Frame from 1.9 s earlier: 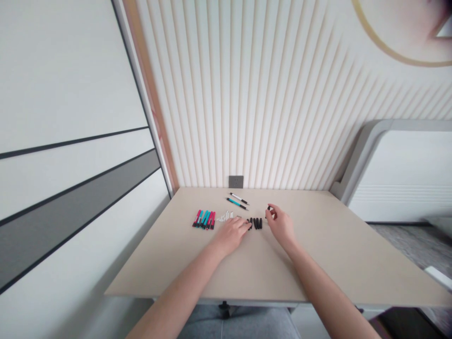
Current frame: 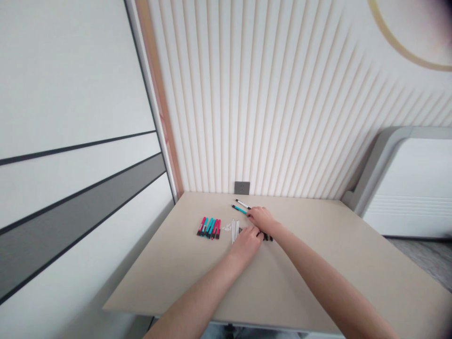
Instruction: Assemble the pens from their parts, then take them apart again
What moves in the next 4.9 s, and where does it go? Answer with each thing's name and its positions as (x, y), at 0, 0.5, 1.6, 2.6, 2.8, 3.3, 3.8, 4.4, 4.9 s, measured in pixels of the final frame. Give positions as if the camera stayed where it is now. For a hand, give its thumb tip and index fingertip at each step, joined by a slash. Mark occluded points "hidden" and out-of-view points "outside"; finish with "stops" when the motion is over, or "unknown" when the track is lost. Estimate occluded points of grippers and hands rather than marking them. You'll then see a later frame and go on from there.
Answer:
teal pen barrel: (239, 209) (239, 209) (239, 209) (239, 209) (240, 210) (242, 209) (246, 212) (243, 216) (239, 222)
black pen grip section: hidden hidden hidden hidden hidden (250, 215) (259, 220) (257, 223) (255, 225)
left hand: (259, 238)/(261, 239) (238, 227)/(239, 227) (241, 235)/(243, 236) (240, 231)/(240, 231) (237, 227)/(238, 229) (239, 231)/(238, 225) (238, 250)/(242, 241) (240, 244)/(242, 247) (233, 226)/(236, 218)
right hand: (251, 217)/(249, 219) (254, 218)/(250, 219) (254, 220)/(253, 222) (253, 218)/(249, 218) (255, 217)/(252, 216) (257, 216)/(255, 218) (264, 224)/(261, 225) (262, 224)/(259, 226) (260, 224)/(257, 227)

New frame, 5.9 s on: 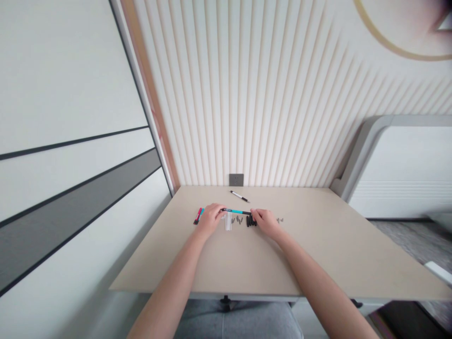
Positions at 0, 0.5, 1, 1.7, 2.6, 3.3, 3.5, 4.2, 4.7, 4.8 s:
small silver pen tip: hidden hidden (254, 207) (254, 208) (260, 204) (285, 221) (284, 221) hidden hidden hidden
right hand: (252, 209)/(256, 223) (256, 208)/(256, 218) (255, 208)/(252, 210) (254, 209)/(251, 208) (262, 203)/(261, 202) (288, 225)/(285, 223) (287, 225)/(283, 222) (249, 211)/(243, 208) (248, 219)/(247, 222) (247, 219)/(248, 221)

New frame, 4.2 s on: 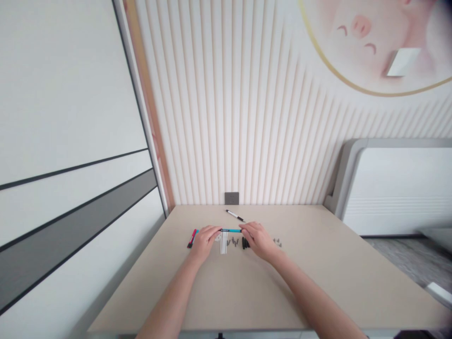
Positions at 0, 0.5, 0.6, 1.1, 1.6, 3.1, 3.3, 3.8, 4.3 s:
teal pen barrel: (231, 231) (235, 237) (235, 238) (235, 238) (236, 239) (234, 237) (234, 237) (234, 236) (225, 227)
left hand: (220, 233)/(223, 230) (225, 238)/(229, 236) (225, 239)/(230, 237) (228, 242)/(231, 237) (227, 242)/(230, 240) (225, 238)/(230, 236) (225, 238)/(229, 235) (224, 236)/(228, 235) (218, 230)/(220, 231)
right hand: (246, 233)/(239, 229) (245, 241)/(244, 244) (244, 241)/(245, 244) (245, 241)/(244, 243) (249, 238)/(246, 244) (247, 242)/(244, 242) (246, 241)/(244, 243) (248, 239)/(246, 245) (247, 246)/(244, 250)

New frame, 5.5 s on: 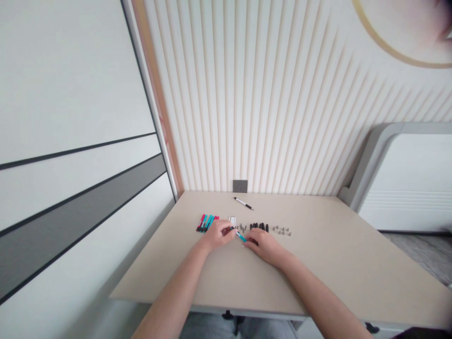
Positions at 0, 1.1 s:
teal pen barrel: (239, 235) (219, 214)
left hand: (236, 231)/(232, 236) (213, 207)/(215, 212)

